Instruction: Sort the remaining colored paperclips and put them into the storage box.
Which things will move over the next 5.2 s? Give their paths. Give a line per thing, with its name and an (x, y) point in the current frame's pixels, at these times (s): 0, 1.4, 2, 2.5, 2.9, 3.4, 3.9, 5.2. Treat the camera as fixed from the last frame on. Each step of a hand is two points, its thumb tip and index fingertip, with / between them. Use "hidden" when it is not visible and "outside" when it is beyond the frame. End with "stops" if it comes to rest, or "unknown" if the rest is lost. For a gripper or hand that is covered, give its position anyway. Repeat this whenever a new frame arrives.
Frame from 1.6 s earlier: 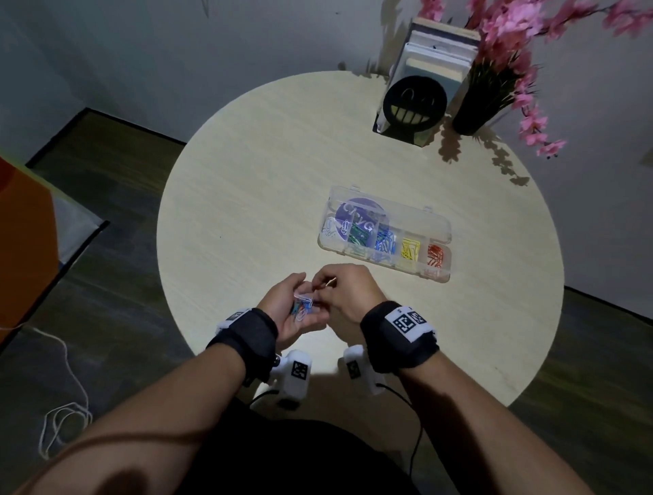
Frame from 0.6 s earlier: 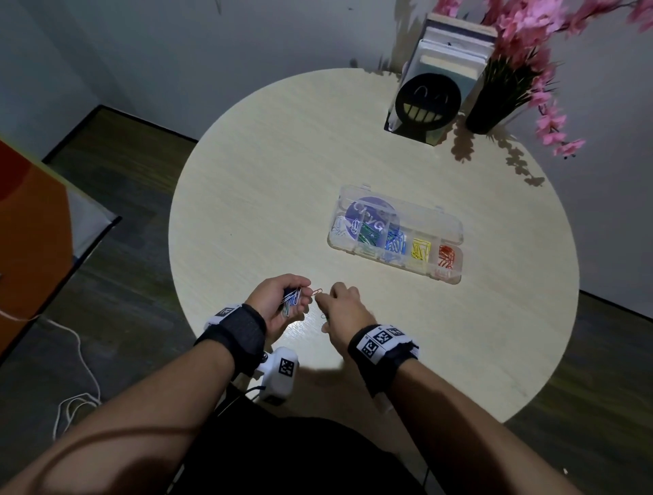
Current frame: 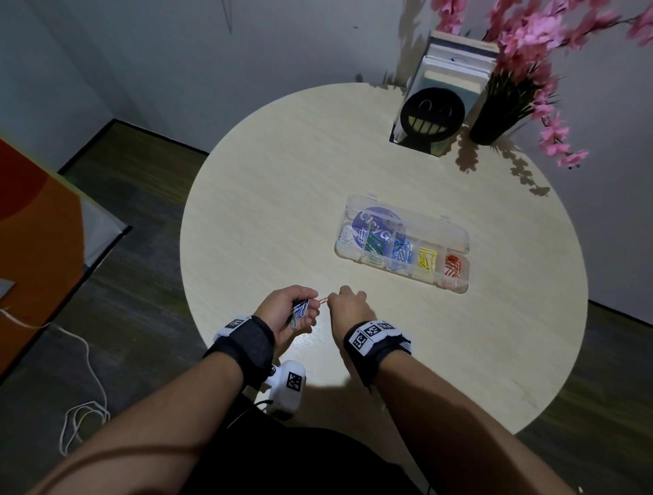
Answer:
bunch of colored paperclips: (299, 311) (300, 302) (321, 313) (306, 305) (315, 297) (353, 277) (372, 277) (377, 282)
left hand: (310, 296)/(316, 297) (306, 286)/(309, 292) (325, 286)/(341, 300) (307, 275)/(318, 294) (307, 258)/(332, 284) (346, 245)/(379, 260) (368, 247)/(404, 258) (372, 246)/(404, 266)
right hand: (344, 318)/(335, 306) (347, 319)/(336, 318) (337, 305)/(333, 302) (361, 307)/(364, 302) (378, 297)/(371, 302) (464, 264)/(457, 265) (385, 263)/(385, 254) (402, 259)/(390, 255)

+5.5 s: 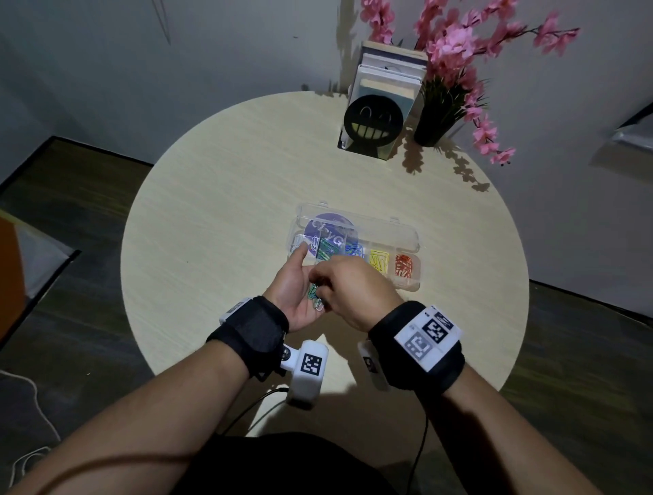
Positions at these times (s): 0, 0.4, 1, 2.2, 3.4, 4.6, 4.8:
bunch of colored paperclips: (315, 296) (314, 304) (304, 281) (296, 277) (298, 269) (298, 261) (298, 262)
left hand: (307, 246)/(345, 269) (298, 249)/(346, 273) (299, 257)/(328, 262) (267, 237)/(318, 258) (283, 245)/(314, 248) (285, 243)/(310, 239) (290, 248)/(310, 241)
right hand: (319, 285)/(308, 280) (318, 285)/(313, 286) (339, 239)/(343, 242) (319, 235)/(320, 237) (305, 256)/(296, 253) (295, 269)/(305, 263) (305, 266)/(314, 268)

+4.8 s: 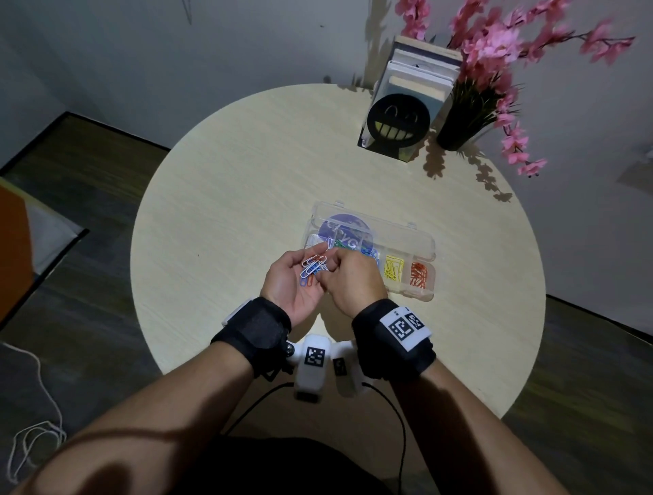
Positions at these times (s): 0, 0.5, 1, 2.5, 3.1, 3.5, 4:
bunch of colored paperclips: (313, 267) (312, 269) (280, 268) (302, 283) (310, 282) (309, 281) (301, 279)
left hand: (306, 252)/(327, 246) (302, 250)/(325, 246) (271, 251)/(294, 247) (296, 257)/(328, 255) (318, 261)/(335, 261) (314, 263)/(336, 260) (297, 256)/(320, 261)
right hand: (321, 272)/(330, 275) (328, 277)/(329, 276) (335, 245)/(333, 249) (309, 282)/(308, 277) (317, 260)/(321, 255) (321, 270)/(322, 271) (328, 249)/(337, 252)

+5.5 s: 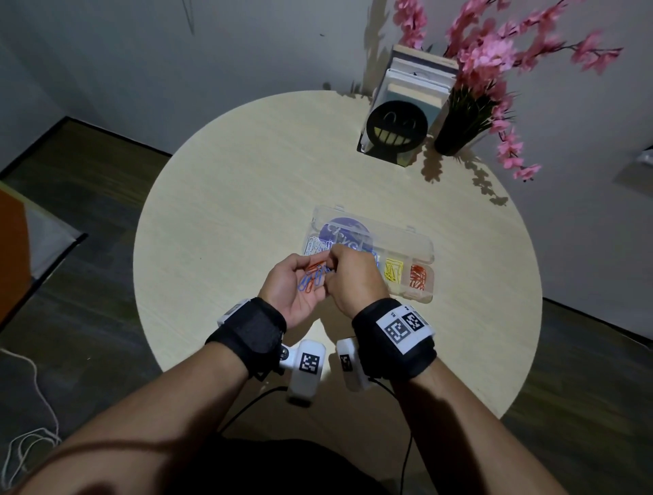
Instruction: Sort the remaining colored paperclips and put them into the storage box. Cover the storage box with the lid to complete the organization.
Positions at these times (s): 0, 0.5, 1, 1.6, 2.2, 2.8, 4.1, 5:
bunch of colored paperclips: (314, 276) (306, 271) (320, 272) (326, 284) (315, 292) (314, 283) hidden hidden
left hand: (314, 262)/(335, 257) (307, 254)/(330, 250) (312, 253)/(342, 248) (310, 248)/(359, 263) (296, 251)/(352, 272) (309, 252)/(342, 263) (303, 239)/(351, 264) (314, 236)/(333, 251)
right hand: (335, 270)/(328, 269) (382, 255)/(370, 255) (324, 269)/(333, 273) (332, 291)/(325, 285) (319, 293)/(311, 288) (378, 253)/(380, 260) (328, 275)/(325, 271) (403, 257)/(397, 257)

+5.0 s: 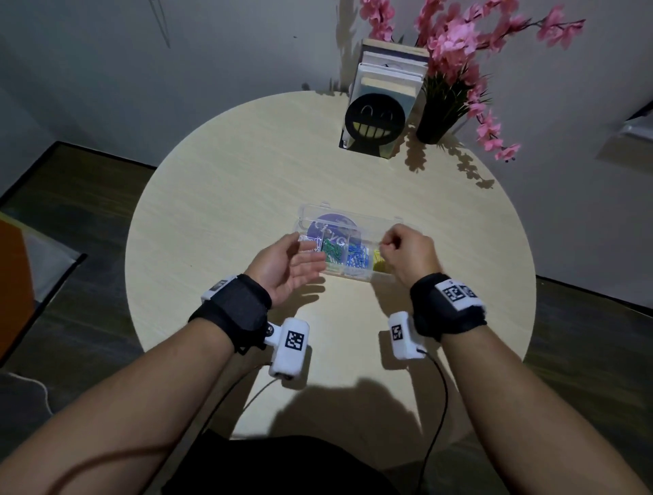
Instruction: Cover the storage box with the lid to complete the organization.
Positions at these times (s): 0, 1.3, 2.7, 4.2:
clear plastic storage box: (358, 244) (360, 241) (360, 261) (370, 226)
left hand: (297, 233)/(318, 246) (322, 201)/(307, 201) (306, 266)/(311, 245) (306, 242)/(311, 216)
right hand: (388, 246)/(382, 247) (416, 203)/(432, 219) (398, 305)/(393, 277) (378, 263)/(390, 251)

